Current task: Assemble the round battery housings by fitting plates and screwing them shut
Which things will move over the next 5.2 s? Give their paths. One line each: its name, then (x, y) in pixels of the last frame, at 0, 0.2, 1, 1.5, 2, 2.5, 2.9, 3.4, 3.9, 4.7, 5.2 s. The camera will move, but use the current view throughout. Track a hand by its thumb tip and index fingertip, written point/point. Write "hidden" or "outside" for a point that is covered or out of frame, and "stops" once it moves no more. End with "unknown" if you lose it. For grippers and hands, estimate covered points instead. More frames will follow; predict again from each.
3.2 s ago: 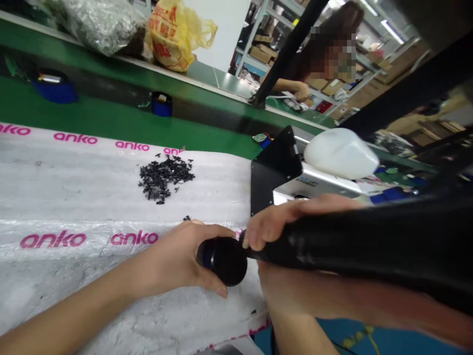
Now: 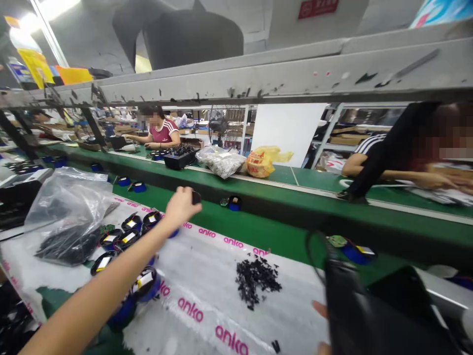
round blue battery housing: (194, 198) (173, 202) (168, 203) stops
round blue battery housing: (145, 283) (145, 283) (266, 314) outside outside outside outside outside outside (277, 354) (279, 354)
round grey plate: hidden hidden hidden hidden (277, 328) (274, 326) (274, 327) (277, 323) outside outside (275, 343)
left hand: (209, 206)/(206, 197) (192, 193)/(189, 188) (270, 335)/(283, 309) (259, 278)/(262, 287) (267, 291)/(270, 291) (265, 305)/(263, 302) (265, 315)/(260, 304) (266, 310)/(270, 300) outside/(294, 320) (281, 340)/(291, 335) (275, 343)/(288, 329)

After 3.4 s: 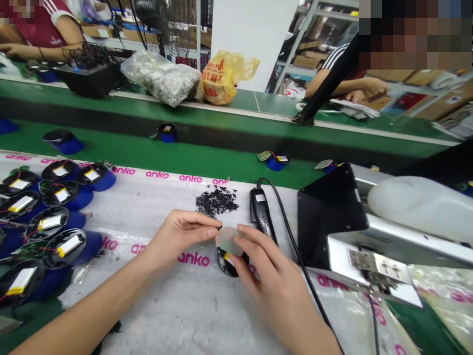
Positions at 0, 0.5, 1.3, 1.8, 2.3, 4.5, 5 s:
round grey plate: (230, 240) (237, 266) (238, 271) (228, 254) (228, 255) (241, 259) (234, 269)
round black cover: hidden hidden hidden hidden hidden outside (265, 278)
left hand: (220, 233)/(224, 223) (237, 287)/(246, 230) (234, 248)/(242, 241) (228, 253)/(240, 238) (229, 254)/(241, 239) (254, 258)/(241, 247) (243, 265)/(230, 252)
right hand: (239, 257)/(232, 237) (244, 277)/(235, 244) (236, 283)/(235, 253) (237, 266)/(223, 249) (242, 268)/(225, 257) outside (242, 286)/(257, 261)

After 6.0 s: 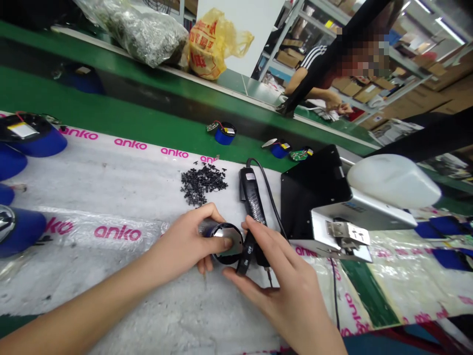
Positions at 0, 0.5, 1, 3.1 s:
black electric screwdriver: (253, 204) (253, 204) (253, 204) (419, 297)
round blue battery housing: (224, 244) (215, 245) (226, 246) (246, 257)
round black cover: (246, 253) (222, 245) (229, 247) (248, 257)
left hand: (236, 238)/(226, 230) (212, 240)/(223, 226) (237, 238)/(225, 231) (252, 251)/(255, 246)
right hand: (232, 264)/(245, 221) (216, 263)/(220, 221) (241, 246)/(238, 214) (440, 267)/(310, 232)

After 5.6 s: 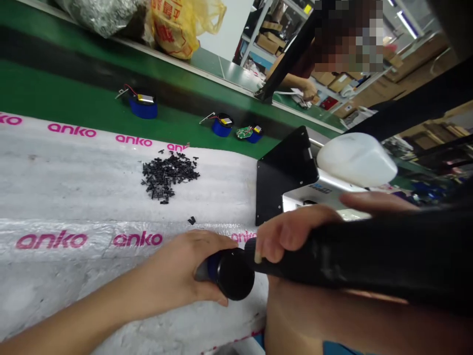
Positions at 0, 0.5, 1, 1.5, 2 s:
round blue battery housing: (225, 272) (226, 275) (59, 77) (13, 43) (13, 43)
round black cover: (235, 274) (233, 278) (59, 66) (0, 22) (0, 22)
left hand: (236, 304)/(244, 251) (237, 312)/(246, 253) (97, 92)/(74, 60) (69, 98)/(63, 96) (170, 223)/(173, 197)

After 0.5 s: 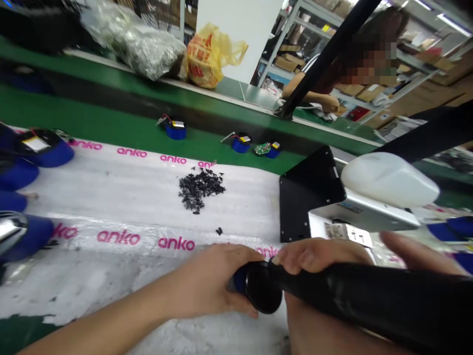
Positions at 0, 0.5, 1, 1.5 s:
round blue battery housing: (256, 285) (138, 119) (116, 101) (116, 101)
round black cover: (263, 288) (140, 113) (114, 92) (114, 92)
left hand: (267, 323)/(273, 267) (159, 127)/(146, 107) (140, 132)/(134, 130) (202, 231)/(206, 208)

